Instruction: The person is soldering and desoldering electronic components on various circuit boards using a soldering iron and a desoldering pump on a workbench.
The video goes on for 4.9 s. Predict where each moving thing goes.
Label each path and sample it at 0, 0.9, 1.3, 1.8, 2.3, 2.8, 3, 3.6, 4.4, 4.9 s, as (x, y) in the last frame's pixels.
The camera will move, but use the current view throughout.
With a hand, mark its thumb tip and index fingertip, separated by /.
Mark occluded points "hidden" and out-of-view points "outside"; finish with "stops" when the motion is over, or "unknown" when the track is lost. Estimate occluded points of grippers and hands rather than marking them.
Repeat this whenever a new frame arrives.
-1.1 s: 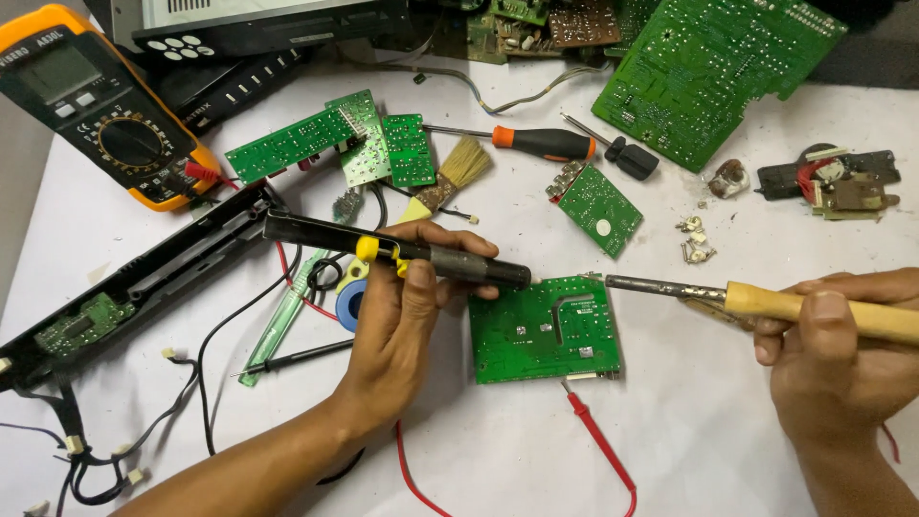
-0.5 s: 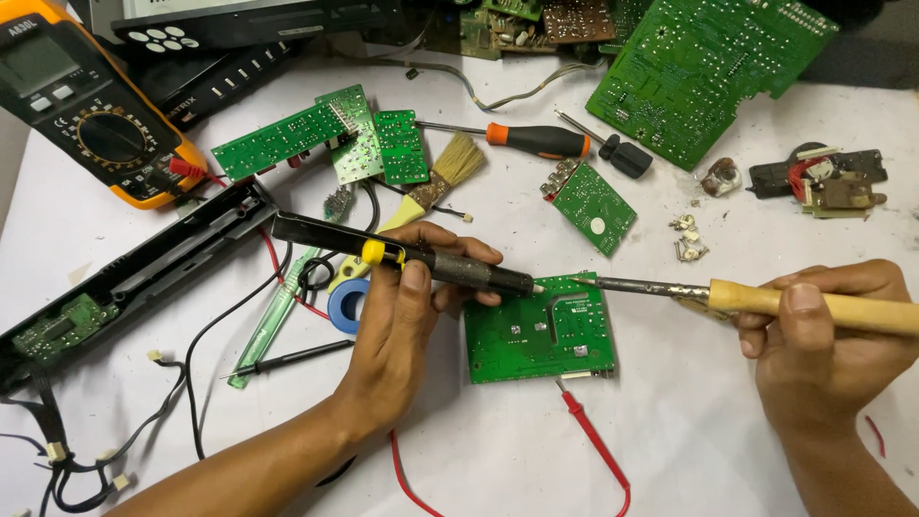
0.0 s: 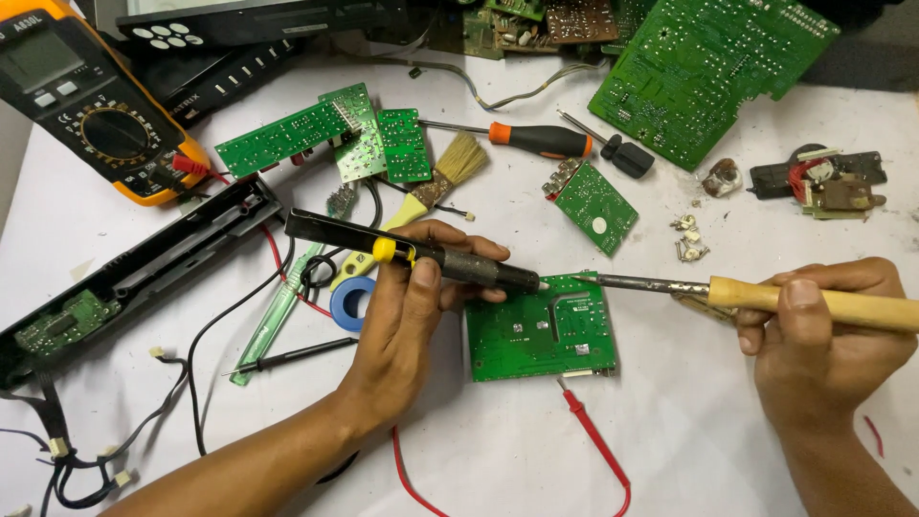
black desoldering pump with yellow button: (416, 253) (377, 230) (380, 239) (372, 234) stops
soldering iron with wooden handle: (744, 296) (741, 295) (744, 297) (745, 296) (725, 298) stops
left hand: (424, 267)/(459, 246) (384, 237)/(436, 212) (396, 263)/(422, 238) (384, 249)/(411, 245) (386, 248)/(412, 242) stops
right hand: (799, 276)/(801, 292) (795, 275)/(801, 293) (800, 278)/(802, 293) (801, 278)/(802, 291) (775, 281)/(778, 293) stops

